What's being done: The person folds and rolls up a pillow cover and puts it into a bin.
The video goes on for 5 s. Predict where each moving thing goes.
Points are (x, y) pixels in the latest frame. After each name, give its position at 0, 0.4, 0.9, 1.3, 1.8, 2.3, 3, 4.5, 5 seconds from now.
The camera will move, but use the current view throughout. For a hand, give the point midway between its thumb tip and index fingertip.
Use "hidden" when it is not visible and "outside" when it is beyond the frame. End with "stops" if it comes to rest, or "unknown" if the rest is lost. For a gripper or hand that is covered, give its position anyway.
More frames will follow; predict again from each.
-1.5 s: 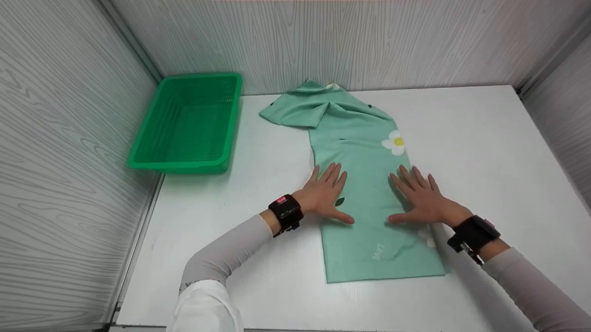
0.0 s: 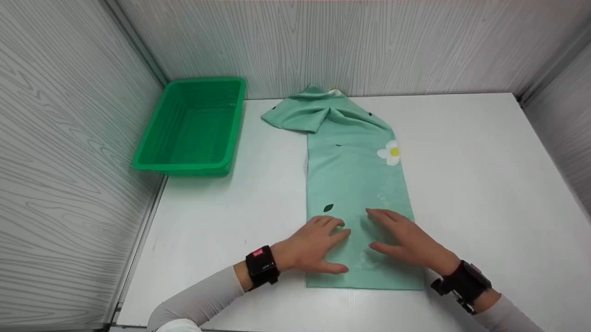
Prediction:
left hand: (343, 245) (347, 272) (345, 263) (344, 263) (321, 256) (315, 243) (308, 235) (329, 242) unknown
right hand: (366, 226) (363, 249) (363, 269) (367, 258) (390, 252) (399, 246) (408, 241) (377, 241) unknown

